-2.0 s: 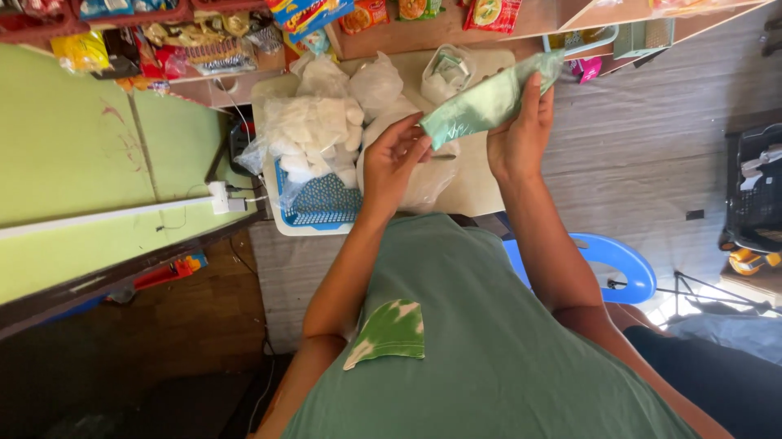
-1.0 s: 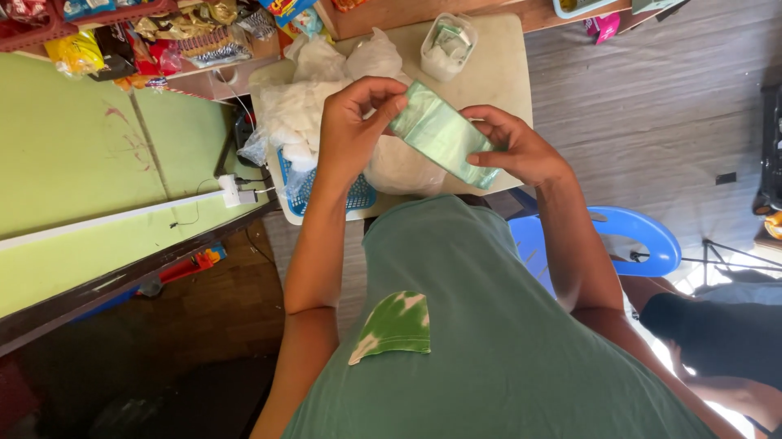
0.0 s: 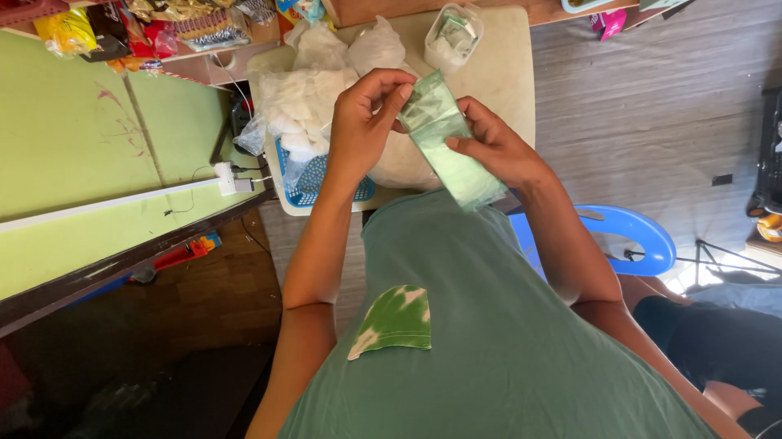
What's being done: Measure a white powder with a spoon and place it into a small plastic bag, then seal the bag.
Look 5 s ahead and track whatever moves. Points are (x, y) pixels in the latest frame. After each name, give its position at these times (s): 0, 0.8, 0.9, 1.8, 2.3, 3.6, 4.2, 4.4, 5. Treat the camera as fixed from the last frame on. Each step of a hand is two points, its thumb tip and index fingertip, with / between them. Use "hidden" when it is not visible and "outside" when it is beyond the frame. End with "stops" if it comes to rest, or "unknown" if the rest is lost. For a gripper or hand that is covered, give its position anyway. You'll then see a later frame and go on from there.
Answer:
green packet of plastic bags: (450, 140) (444, 174) (444, 175) (439, 175) (451, 162) (488, 96) (486, 96) (483, 105) (474, 104)
left hand: (409, 89)/(415, 83) (426, 122)/(427, 118) (426, 123)/(427, 116) (419, 140)/(416, 137) (407, 87)/(400, 87) (469, 76)/(459, 66) (458, 75)/(455, 68) (455, 77)/(462, 62) (441, 80)/(444, 71)
right hand: (448, 141)/(441, 118) (436, 138)/(435, 136) (433, 137)/(432, 134) (430, 139)/(424, 138) (452, 121)/(446, 127) (476, 93)/(480, 69) (475, 93)/(478, 71) (474, 93)/(478, 71) (462, 105)/(463, 78)

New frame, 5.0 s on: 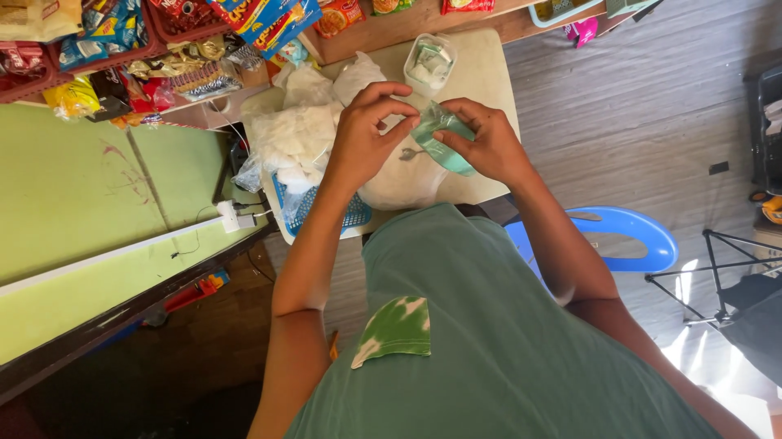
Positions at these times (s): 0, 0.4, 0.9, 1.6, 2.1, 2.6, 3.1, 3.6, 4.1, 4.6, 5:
green packet of plastic bags: (445, 138) (440, 148) (443, 159) (444, 159) (475, 136) (477, 146) (467, 141) stops
small clear plastic bag: hidden hidden (420, 135) (395, 117) (360, 116) (344, 137) (435, 156) (408, 150) (401, 135) (408, 127) (388, 137)
left hand: (413, 119)/(415, 111) (419, 135)/(410, 123) (417, 150)/(414, 142) (380, 110)/(363, 111) (331, 109)/(337, 114) (337, 131)/(336, 127) (426, 168)/(426, 151) (383, 157)/(379, 141) (340, 139)/(328, 124) (343, 141)/(337, 134) (317, 130)/(320, 150)
right hand: (437, 137)/(435, 112) (431, 144)/(427, 117) (428, 157)/(422, 127) (436, 155)/(428, 143) (463, 129)/(459, 119) (472, 135)/(484, 118) (450, 133)/(407, 131) (446, 163)/(443, 160) (465, 127)/(465, 123) (477, 115)/(482, 116) (460, 127)/(462, 126)

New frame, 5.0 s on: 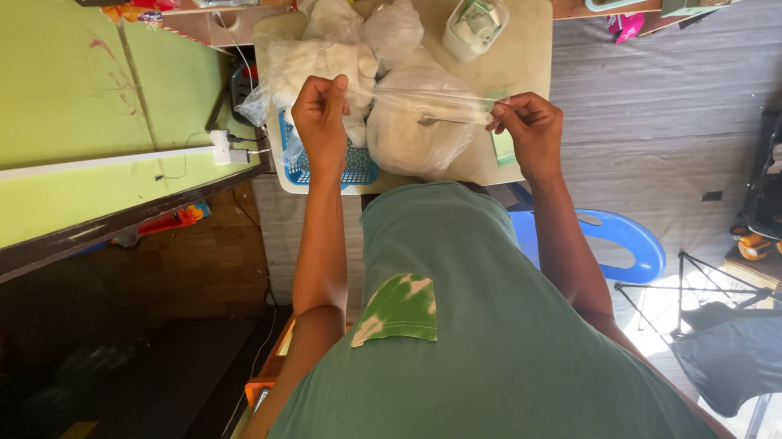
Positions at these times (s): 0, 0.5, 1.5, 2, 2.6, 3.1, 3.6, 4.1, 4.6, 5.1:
small clear plastic bag: (418, 102) (398, 109) (455, 130) (453, 130) (455, 125) (442, 124) (448, 117) (452, 136) (442, 128) (445, 126)
left hand: (343, 78)/(341, 101) (320, 78)/(309, 84) (456, 153)/(442, 122) (434, 136)/(437, 131) (434, 142)/(437, 133) (413, 129)/(416, 127) (419, 141)/(429, 136) (412, 148)/(416, 153) (390, 140)/(399, 149) (455, 140)/(453, 99)
right hand: (496, 108)/(499, 108) (473, 119)/(474, 111) (475, 117)/(481, 105) (477, 126)/(490, 98) (474, 113)/(483, 109) (496, 101)/(500, 94) (470, 110)/(472, 97) (491, 101)/(501, 99) (506, 98)/(511, 102) (457, 129)/(464, 115)

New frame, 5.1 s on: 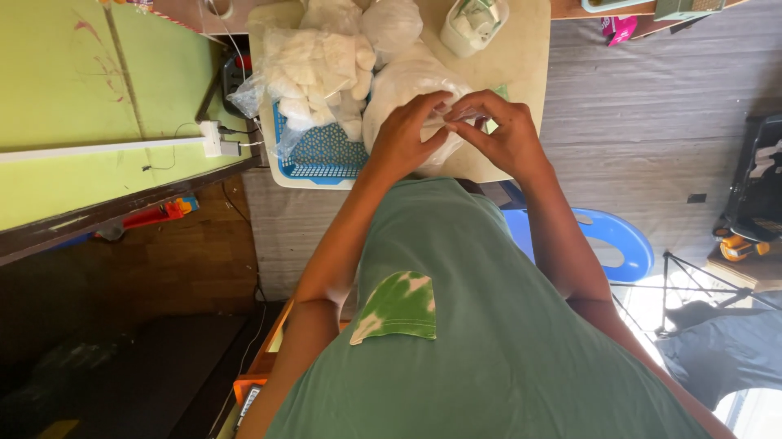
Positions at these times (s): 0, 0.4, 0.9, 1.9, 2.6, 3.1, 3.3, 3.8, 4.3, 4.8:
small clear plastic bag: (440, 119) (441, 124) (426, 129) (379, 134) (379, 139) (382, 136) (383, 134) (376, 134) (384, 133) (385, 130)
metal spoon: (437, 111) (437, 111) (439, 111) (441, 111) (439, 111) (434, 118) (433, 108) (431, 116) (447, 106) (460, 102)
left hand: (449, 134)/(448, 92) (409, 136)/(411, 127) (429, 156)/(410, 112) (393, 127)/(377, 124) (394, 131)/(377, 127) (399, 129)/(384, 127) (398, 128)/(383, 126) (392, 127)/(377, 124) (393, 128)/(384, 128) (393, 123)/(384, 124)
right hand: (453, 123)/(459, 108) (480, 109)/(490, 100) (459, 125)/(462, 116) (460, 123)/(469, 110) (453, 121)/(466, 110) (459, 131)/(467, 122) (453, 115)/(460, 108) (433, 103)/(432, 105) (475, 88)/(464, 95) (497, 76)/(483, 87)

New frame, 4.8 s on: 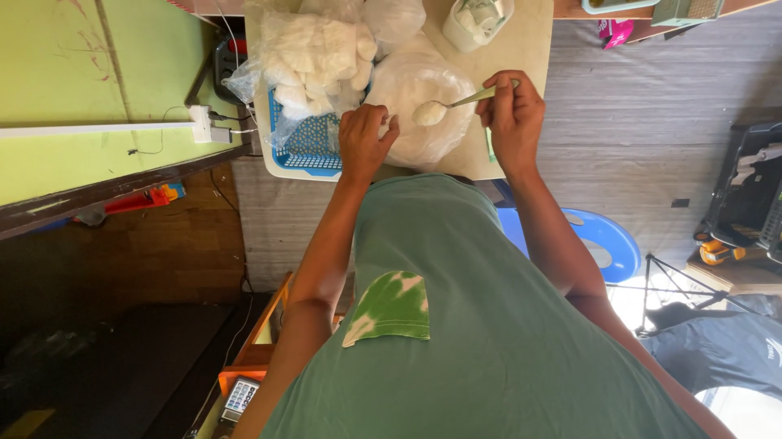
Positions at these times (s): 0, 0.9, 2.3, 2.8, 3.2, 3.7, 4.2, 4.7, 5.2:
small clear plastic bag: (386, 126) (374, 129) (384, 126) (388, 127) (392, 123) (397, 118) stops
metal spoon: (464, 101) (461, 77) (471, 90) (425, 111) (459, 91) (474, 88) (434, 105) (425, 112) (426, 105)
left hand: (394, 119)/(386, 119) (385, 121)/(373, 116) (395, 116)/(383, 112) (403, 127)/(387, 111) (405, 118)/(393, 108) (412, 112)/(399, 103) (411, 120)/(397, 98) (417, 117)/(404, 100) (407, 123)/(394, 100)
right hand: (504, 77)/(489, 87) (515, 64)/(496, 67) (521, 62)/(503, 74) (449, 91)/(440, 99) (501, 67)/(485, 76) (520, 65)/(503, 76) (452, 107)/(446, 102) (411, 129)/(417, 107) (423, 108)/(424, 102)

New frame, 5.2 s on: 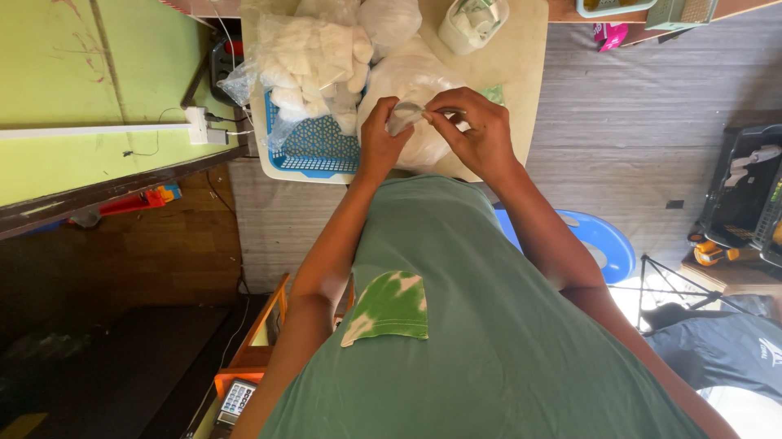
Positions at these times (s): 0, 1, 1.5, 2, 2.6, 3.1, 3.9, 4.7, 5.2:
small clear plastic bag: (403, 117) (368, 118) (360, 128) (363, 131) (367, 130) (383, 131) (371, 125) stops
metal spoon: (434, 111) (489, 68) (431, 129) (442, 119) (483, 92) (417, 127) (483, 69) (442, 125) (497, 87)
left hand: (412, 127)/(400, 104) (376, 122)/(362, 108) (370, 127)/(354, 116) (372, 128)/(358, 119) (373, 127)/(361, 119) (387, 136)/(377, 120) (383, 132)/(368, 113) stops
right hand: (430, 114)/(431, 107) (531, 68)/(512, 63) (443, 113)/(440, 118) (462, 106)/(454, 111) (527, 70)/(515, 79) (426, 131)/(421, 124) (522, 64)/(512, 63) (455, 115)/(449, 120) (540, 64)/(527, 73)

